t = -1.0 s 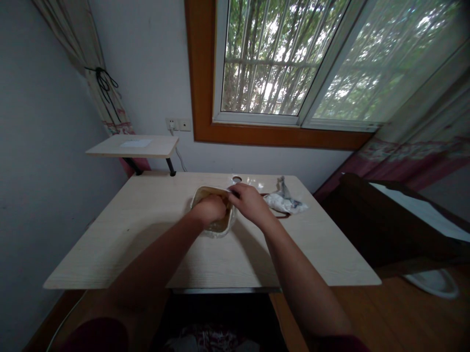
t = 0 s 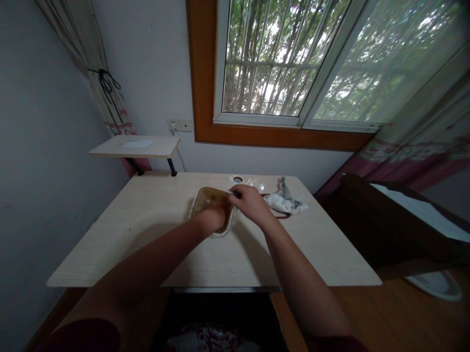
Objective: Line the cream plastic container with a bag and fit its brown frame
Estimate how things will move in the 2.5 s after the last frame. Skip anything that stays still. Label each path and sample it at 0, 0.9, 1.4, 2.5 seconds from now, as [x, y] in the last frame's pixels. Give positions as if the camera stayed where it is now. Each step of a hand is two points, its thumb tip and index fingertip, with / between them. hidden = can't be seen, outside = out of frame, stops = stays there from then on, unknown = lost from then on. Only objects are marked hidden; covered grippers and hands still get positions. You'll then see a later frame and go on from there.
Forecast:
cream plastic container with clear liner: [213, 210] [212, 211] [213, 211] [226, 204]
right hand: [232, 196]/[228, 196] [231, 197]/[230, 199] [231, 197]/[231, 198] [239, 189]/[240, 181]

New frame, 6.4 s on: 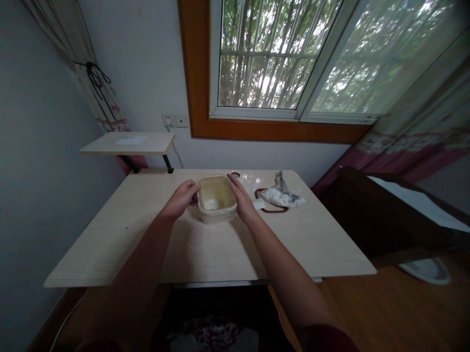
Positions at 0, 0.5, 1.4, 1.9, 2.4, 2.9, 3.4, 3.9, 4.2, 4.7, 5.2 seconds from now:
left hand: [200, 188]/[196, 191] [198, 187]/[203, 191] [211, 214]/[196, 182] [217, 219]/[208, 191] [216, 222]/[207, 192] [190, 212]/[193, 193] [212, 201]/[218, 198] [214, 217]/[207, 211] [211, 219]/[205, 213] [201, 213]/[203, 212] [196, 190]/[198, 183]
right hand: [232, 183]/[228, 175] [232, 187]/[222, 189] [232, 208]/[235, 178] [218, 217]/[219, 191] [218, 220]/[219, 198] [237, 212]/[232, 199] [229, 195]/[222, 195] [228, 204]/[227, 210] [225, 214]/[229, 211] [227, 217]/[230, 211] [229, 217]/[233, 213]

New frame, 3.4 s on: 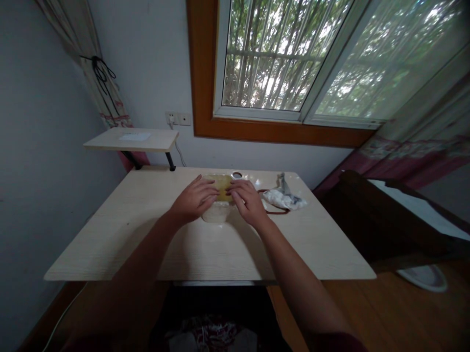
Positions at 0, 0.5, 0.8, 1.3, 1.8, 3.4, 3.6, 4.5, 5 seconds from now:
cream plastic container with clear liner: [220, 198] [219, 197] [219, 198] [220, 200] [222, 199] [226, 203] [226, 203] [233, 209] [237, 212]
left hand: [215, 200]/[221, 198] [216, 216]/[209, 210] [213, 218]/[207, 212] [203, 211]/[205, 211] [199, 188]/[201, 182] [215, 217]/[212, 214] [215, 217]/[212, 213] [219, 223]/[216, 220] [221, 226]/[219, 220]
right hand: [232, 195]/[225, 195] [230, 204]/[230, 210] [227, 213]/[232, 211] [229, 217]/[232, 211] [231, 217]/[235, 213] [221, 198]/[220, 196] [218, 196]/[219, 196] unknown

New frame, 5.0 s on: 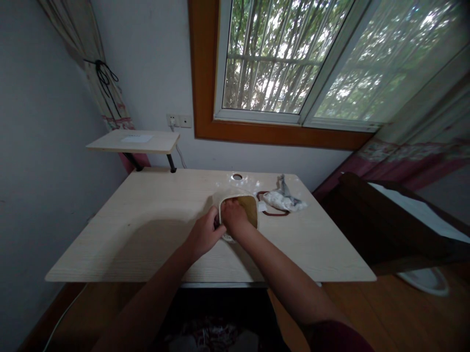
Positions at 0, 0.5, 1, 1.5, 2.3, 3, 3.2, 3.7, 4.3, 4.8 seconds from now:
cream plastic container with clear liner: [237, 213] [238, 213] [237, 213] [237, 213] [221, 204] [214, 204] stops
left hand: [222, 227]/[220, 222] [221, 223]/[217, 221] [222, 224]/[219, 221] [222, 224]/[218, 222] [205, 208]/[199, 207] [202, 191]/[206, 181] [201, 193]/[208, 187] [202, 193]/[208, 191] [203, 194]/[206, 189] [204, 192]/[205, 184]
right hand: [226, 211]/[223, 208] [221, 221]/[221, 220] [224, 218]/[224, 214] [227, 210]/[225, 205] [234, 188]/[233, 180] [230, 188]/[228, 186] [230, 188]/[227, 190] [229, 188]/[226, 195] [228, 188]/[224, 194] [230, 186]/[224, 189]

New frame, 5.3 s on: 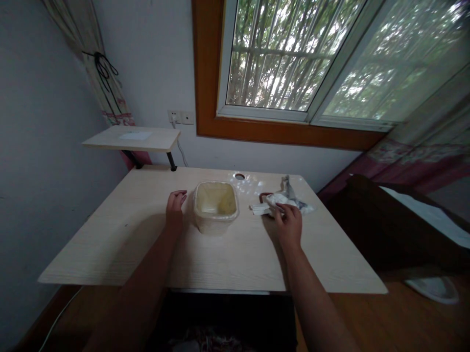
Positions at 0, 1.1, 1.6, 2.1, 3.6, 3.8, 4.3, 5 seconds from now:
brown square frame: [274, 205] [275, 202] [284, 198] [279, 195] [279, 158] [249, 169] [229, 183] [226, 184]
knotted plastic bag of white trash: [289, 199] [289, 199] [289, 196] [292, 193] [269, 193] [254, 198] [251, 195] [251, 195]
left hand: [183, 193]/[187, 192] [190, 206]/[192, 204] [191, 206]/[193, 204] [190, 205]/[192, 205] [189, 205]/[191, 203] [189, 205]/[191, 203] [188, 205]/[191, 203] [186, 191]/[188, 180]
right hand: [275, 211]/[273, 205] [269, 215]/[268, 212] [281, 214]/[280, 211] [279, 215]/[275, 209] [282, 185]/[278, 180] [262, 194]/[254, 191] [247, 203]/[240, 200] [253, 196]/[246, 193]

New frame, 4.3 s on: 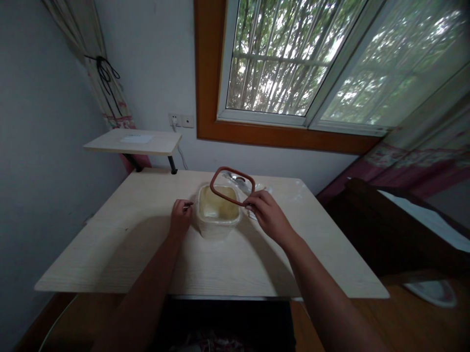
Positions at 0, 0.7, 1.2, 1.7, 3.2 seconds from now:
brown square frame: [232, 187] [229, 188] [223, 191] [217, 193] [220, 204]
left hand: [189, 208]/[192, 206] [188, 194]/[190, 184] [197, 196]/[206, 188] [207, 211]/[208, 207] [204, 200]/[210, 191]
right hand: [249, 207]/[242, 204] [255, 200]/[248, 197] [254, 196]/[246, 193] [253, 193]/[246, 184] [235, 208]/[231, 191]

